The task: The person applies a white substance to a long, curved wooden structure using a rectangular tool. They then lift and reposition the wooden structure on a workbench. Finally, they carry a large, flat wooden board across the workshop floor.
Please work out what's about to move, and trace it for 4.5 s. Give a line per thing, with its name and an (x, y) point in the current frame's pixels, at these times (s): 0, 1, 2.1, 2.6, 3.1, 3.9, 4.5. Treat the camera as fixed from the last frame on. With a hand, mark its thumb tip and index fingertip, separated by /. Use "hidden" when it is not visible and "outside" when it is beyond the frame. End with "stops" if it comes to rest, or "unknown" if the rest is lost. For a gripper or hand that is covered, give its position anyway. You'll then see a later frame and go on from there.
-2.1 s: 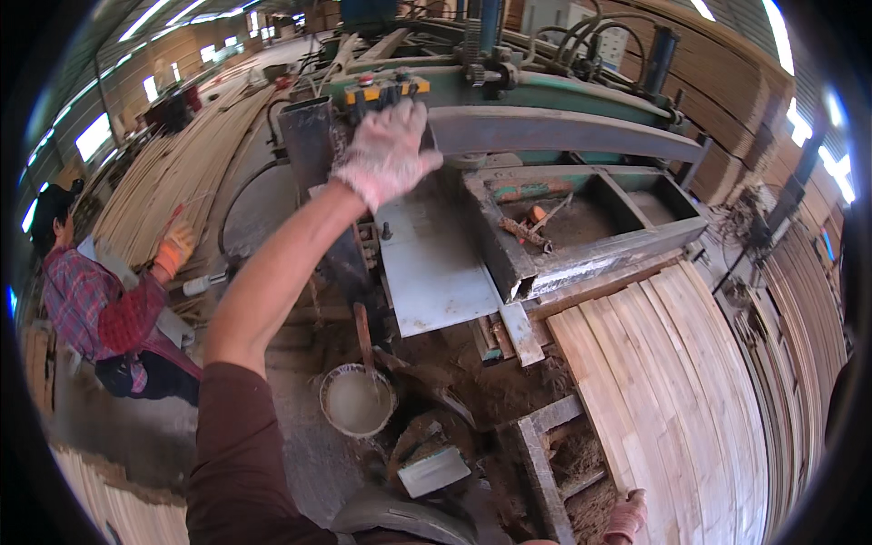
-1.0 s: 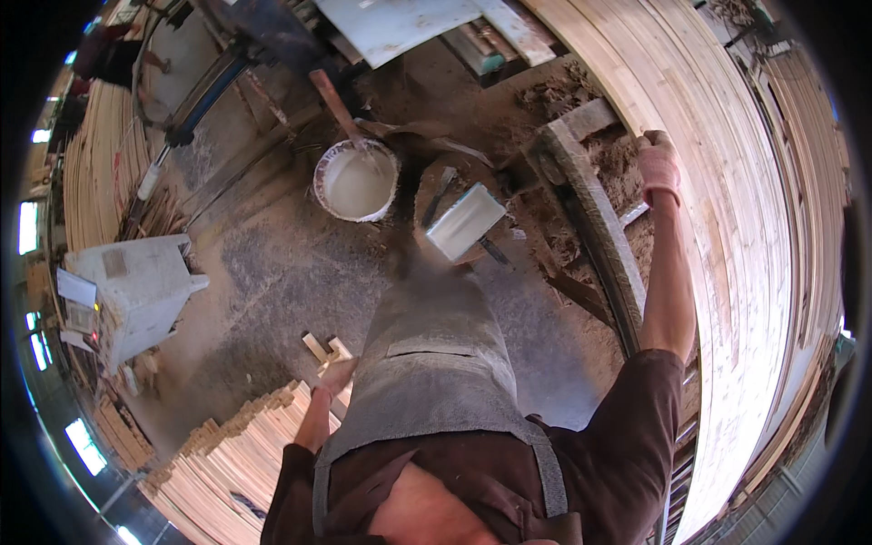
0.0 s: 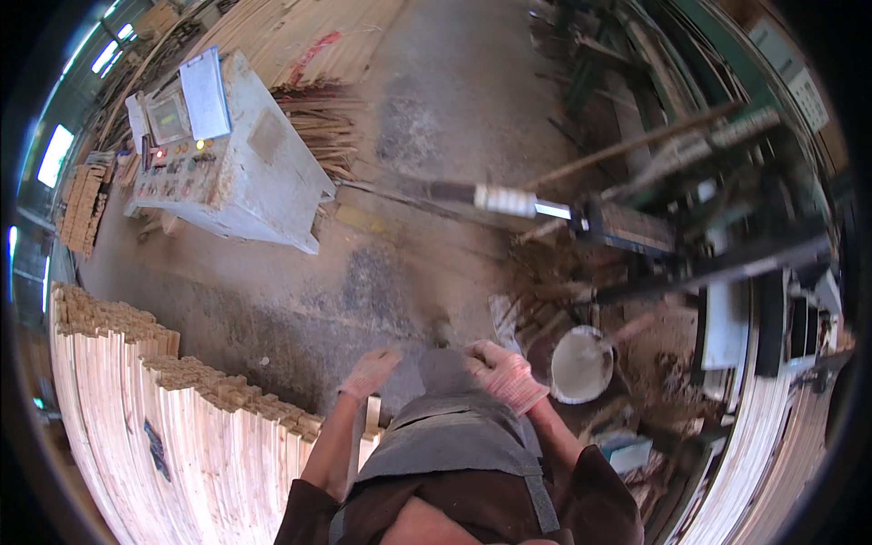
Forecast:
left hand: (396, 362)/(394, 353) (338, 81)/(342, 85) outside outside outside outside outside
right hand: (471, 363)/(471, 353) (457, 188)/(465, 196) (466, 19)/(470, 24) outside outside outside outside

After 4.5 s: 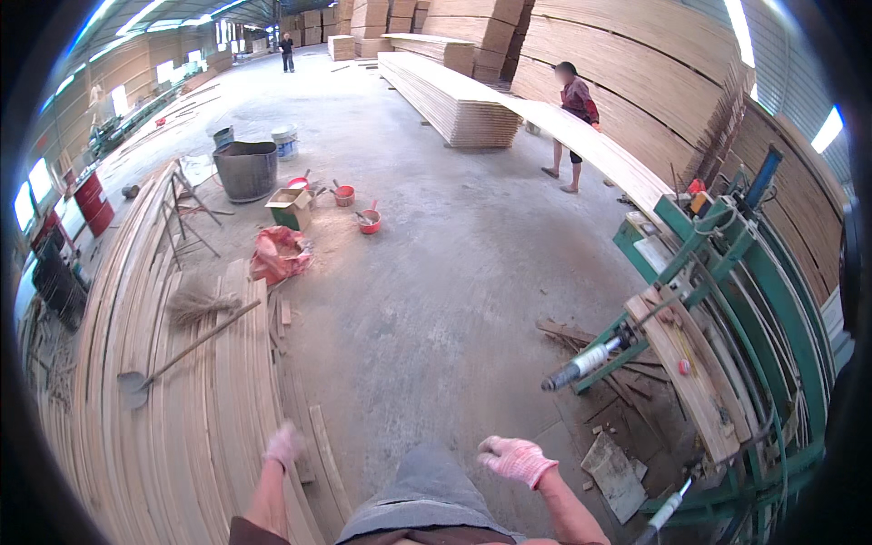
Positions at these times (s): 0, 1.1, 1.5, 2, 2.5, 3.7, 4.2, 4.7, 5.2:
large glued wooden panel: (579, 138) (579, 138) (579, 138) (579, 138) (581, 121) (581, 127) (524, 100) (517, 89) (525, 98)
left hand: (298, 439)/(296, 442) (428, 158)/(429, 165) (430, 175)/(429, 183) (527, 133)/(526, 146) (530, 128)/(530, 136) (526, 132)/(529, 139) (507, 126)/(508, 131) (519, 130)/(521, 135) (529, 145)/(530, 151)
right hand: (480, 456)/(484, 448) (513, 265)/(516, 269) (536, 196)/(533, 200) (576, 196)/(570, 202) (613, 190)/(611, 196) (605, 185)/(603, 192) (547, 156)/(545, 159) (552, 171)/(550, 174) (553, 169)/(551, 171)

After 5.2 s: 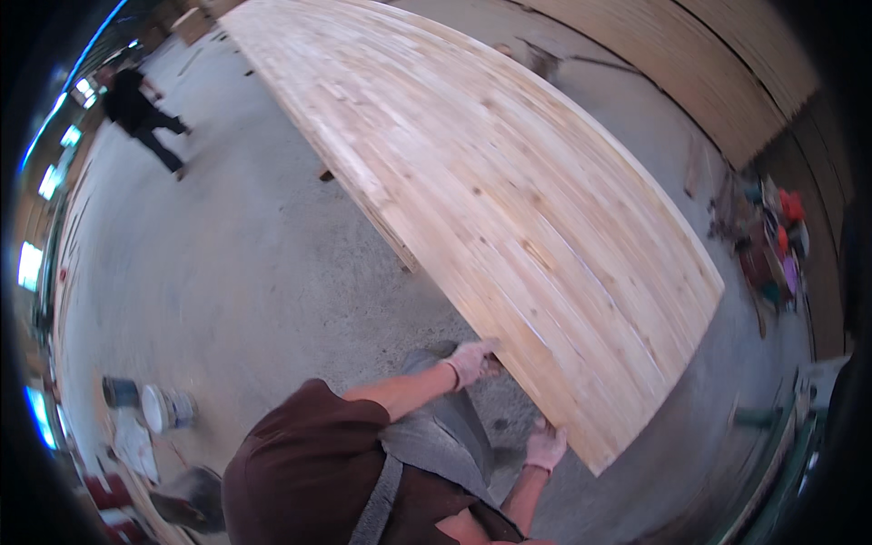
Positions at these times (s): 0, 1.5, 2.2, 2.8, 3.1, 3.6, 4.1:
large glued wooden panel: (429, 143) (467, 136) (487, 141) (489, 184) (376, 125) (345, 132) (429, 149)
left hand: (492, 338)/(499, 344) (446, 273)/(453, 284) (453, 270)/(460, 281) (446, 280)/(454, 296) (448, 294)/(455, 304) (446, 311)/(453, 320) (441, 301)/(449, 309)
right hand: (566, 423)/(562, 414) (521, 352)/(522, 350) (531, 348)/(532, 345) (521, 361)/(521, 357) (518, 374)/(517, 369) (521, 390)/(520, 387) (514, 381)/(511, 375)

